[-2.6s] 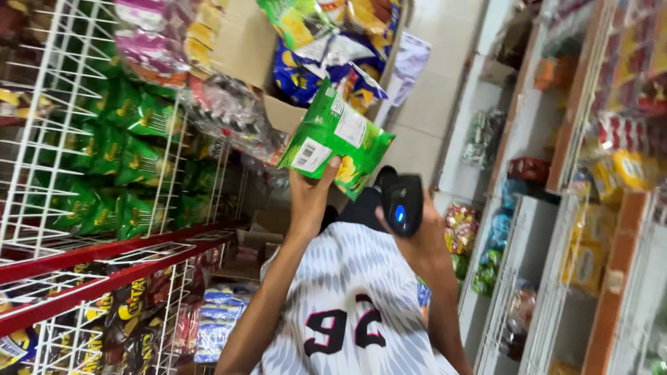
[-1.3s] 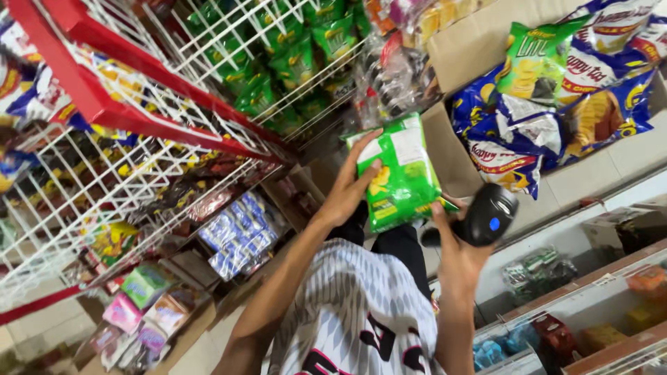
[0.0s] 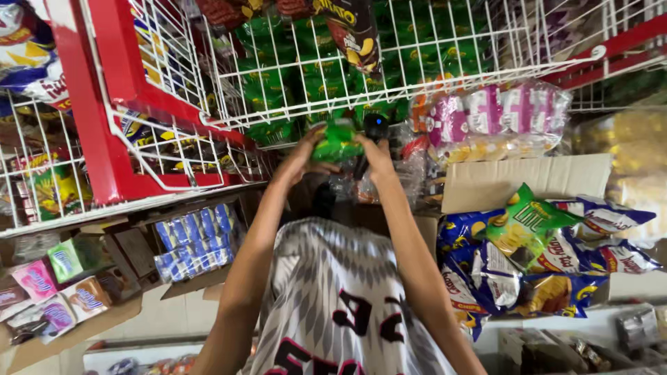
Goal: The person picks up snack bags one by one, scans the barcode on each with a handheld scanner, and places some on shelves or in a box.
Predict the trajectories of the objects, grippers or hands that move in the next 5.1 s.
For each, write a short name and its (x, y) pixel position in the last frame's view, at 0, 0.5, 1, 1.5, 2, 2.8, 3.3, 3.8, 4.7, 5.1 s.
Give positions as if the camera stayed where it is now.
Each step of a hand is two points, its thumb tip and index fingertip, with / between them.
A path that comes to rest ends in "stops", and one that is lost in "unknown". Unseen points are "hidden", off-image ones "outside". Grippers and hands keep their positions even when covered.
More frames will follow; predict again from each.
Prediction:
black handheld barcode scanner: (375, 127) (372, 103) (367, 83) (393, 107) (369, 94) (347, 96) (360, 84) (353, 93) (395, 123) (436, 162)
green Chitato Lite chip bag: (337, 142) (330, 119) (330, 95) (353, 108) (333, 103) (326, 109) (335, 103) (334, 111) (330, 96) (335, 115)
left hand: (317, 131)/(321, 124) (316, 106)/(315, 110) (333, 100)/(310, 87) (314, 79)/(314, 81) (311, 89)/(312, 82) (321, 99)/(313, 87) (327, 111)/(320, 83) (327, 113)/(320, 87) (333, 117)/(336, 89) (397, 134)/(403, 110)
right hand: (357, 138)/(364, 135) (350, 117)/(363, 109) (345, 96)/(369, 94) (369, 111)/(382, 99) (356, 99)/(366, 97) (330, 103)/(348, 98) (337, 101)/(357, 90) (332, 103)/(357, 90) (379, 131)/(392, 131) (414, 170)/(424, 167)

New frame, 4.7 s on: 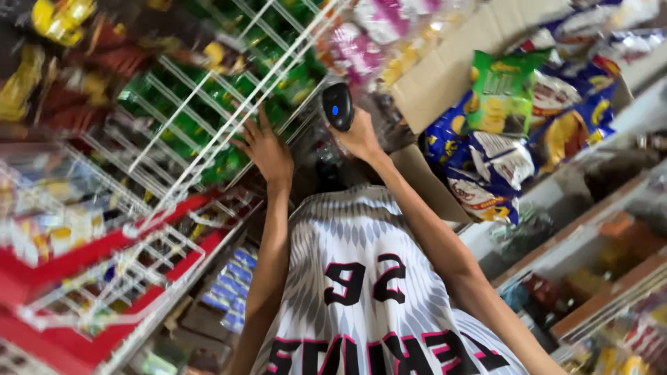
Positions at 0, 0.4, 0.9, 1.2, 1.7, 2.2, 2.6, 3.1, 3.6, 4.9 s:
black handheld barcode scanner: (338, 106) (399, 128) (592, 182) (603, 162) (547, 145) (453, 182) (419, 233) (452, 190) (449, 189) (413, 190)
green Chitato Lite chip bag: (261, 123) (278, 137) (278, 137) (278, 137) (278, 137) (278, 137) (278, 137) (278, 137) hidden hidden
green Chitato Lite chip bag: (502, 92) (502, 92) (459, 95) (448, 94) (449, 146) (359, 168) (333, 147) (403, 178) (400, 178) (384, 183)
left hand: (277, 138)/(262, 110) (346, 117)/(336, 92) (529, 119)/(506, 81) (521, 108)/(493, 69) (477, 183)/(453, 139) (369, 192)/(353, 174) (339, 176)/(326, 163) (371, 202)/(367, 180) (280, 171)/(271, 165) (230, 159)/(203, 146)
right hand: (329, 124)/(340, 116) (383, 150)/(391, 139) (554, 182)/(554, 190) (573, 169)/(575, 173) (512, 169)/(517, 146) (418, 200)/(421, 187) (411, 254)/(423, 255) (413, 227)/(422, 209) (412, 219)/(415, 186) (385, 219)/(385, 188)

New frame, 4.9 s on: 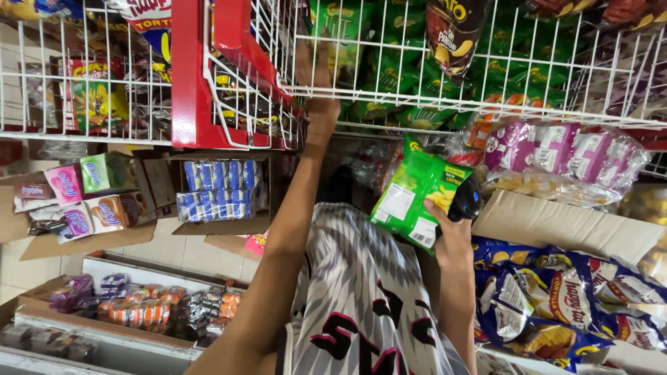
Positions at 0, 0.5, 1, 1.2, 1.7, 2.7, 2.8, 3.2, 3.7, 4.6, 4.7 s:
black handheld barcode scanner: (466, 201) (452, 142) (477, 164) (478, 163) (478, 149) (453, 123) (445, 118) (461, 83) (432, 72) (480, 196) (477, 200)
green Chitato Lite chip bag: (419, 194) (404, 145) (431, 161) (430, 159) (440, 139) (411, 110) (407, 106) (404, 80) (384, 86) hidden hidden
green Chitato Lite chip bag: (339, 33) (329, 61) stops
dark brown Chitato chip bag: (454, 33) (454, 33) (454, 33) (454, 33) (454, 33) (454, 33) (454, 33) (454, 33) (454, 33) (439, 57) (439, 70)
left hand: (334, 69)/(326, 40) (368, 101)/(361, 74) (391, 103)/(397, 60) (391, 87)/(396, 49) (421, 164)/(412, 131) (398, 130)/(389, 107) (396, 125)/(387, 108) (384, 122)/(379, 98) (391, 134)/(383, 117) (420, 72)/(401, 6) (433, 63)/(425, 6)
right hand: (425, 206)/(442, 184) (416, 150)/(429, 136) (441, 169)/(453, 155) (442, 168)/(455, 155) (444, 149)/(453, 139) (423, 135)/(430, 125) (415, 135)/(424, 120) (423, 95)/(446, 84) (410, 84)/(432, 73) (446, 209)/(453, 197) (443, 207)/(454, 195)

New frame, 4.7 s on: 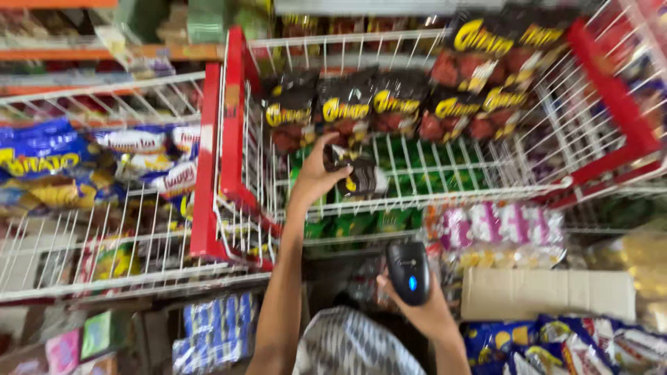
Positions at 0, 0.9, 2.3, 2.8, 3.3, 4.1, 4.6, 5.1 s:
black handheld barcode scanner: (409, 272) (435, 87) (488, 160) outside outside outside outside (510, 342)
dark brown Chitato chip bag: (356, 173) (385, 110) (352, 103) hidden hidden hidden hidden hidden
blue Chitato chip bag: (481, 283) (481, 283) (481, 283) (481, 283) (481, 283) outside outside (402, 363)
left hand: (351, 169)/(336, 134) (368, 140)/(373, 139) (377, 144)/(372, 122) (537, 325)/(560, 319) outside/(566, 352) outside/(606, 368) outside (359, 354)/(354, 359)
right hand: (381, 282)/(390, 271) (402, 101)/(419, 90) (436, 137)/(452, 137) (522, 361)/(521, 373) outside outside outside (462, 315)/(484, 330)

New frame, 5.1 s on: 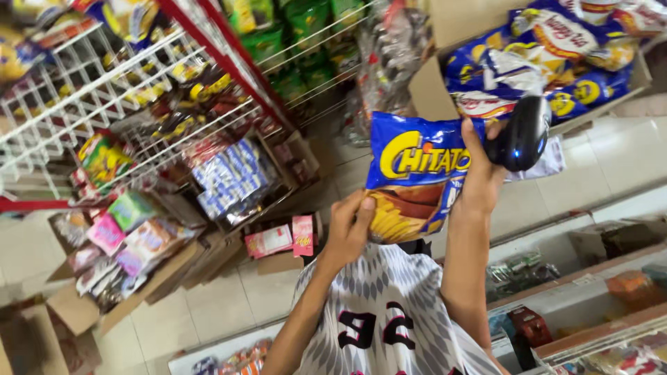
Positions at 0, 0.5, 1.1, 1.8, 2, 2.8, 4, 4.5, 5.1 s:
black handheld barcode scanner: (524, 132) (393, 167) (450, 229) (504, 322) (626, 366) (622, 340) (337, 216) (263, 196) outside
blue Chitato chip bag: (417, 177) (298, 210) (344, 220) (509, 243) (549, 219) (564, 199) (218, 219) (145, 213) (28, 166)
left hand: (372, 200)/(369, 209) (267, 211)/(252, 174) (303, 201)/(308, 199) (496, 291)/(483, 248) (529, 245)/(512, 225) (543, 222)/(528, 200) (225, 236)/(223, 225) (152, 232)/(148, 225) (58, 150)/(94, 123)
right hand: (468, 126)/(494, 132) (342, 160)/(368, 165) (399, 214)/(425, 222) (488, 306)/(509, 296) (569, 332)/(585, 324) (603, 344)/(608, 346) (325, 229)/(330, 232) (256, 219)/(269, 217) (12, 131)/outside

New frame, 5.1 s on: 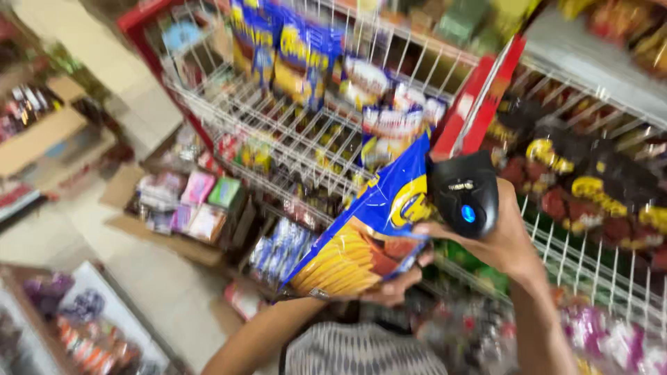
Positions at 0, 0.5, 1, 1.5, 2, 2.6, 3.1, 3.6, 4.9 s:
black handheld barcode scanner: (465, 195) (377, 20) (311, 60) (282, 103) (385, 105) (655, 314) outside outside outside
blue Chitato chip bag: (367, 229) (345, 75) (313, 88) (290, 127) (316, 61) hidden hidden hidden hidden
blue and white Happy Tos bag: outside outside outside outside outside outside outside outside (557, 312)
left hand: (373, 217)/(418, 236) (284, 137)/(323, 130) (322, 137)/(310, 120) (303, 161)/(283, 137) (332, 126)/(312, 101) (519, 238)/(526, 232) outside outside (586, 338)/(570, 304)
right hand: (414, 227)/(435, 165) (362, 61)/(368, 35) (321, 82)/(317, 69) (301, 107)/(286, 90) (402, 114)/(390, 96) (638, 318)/(648, 276) outside outside outside

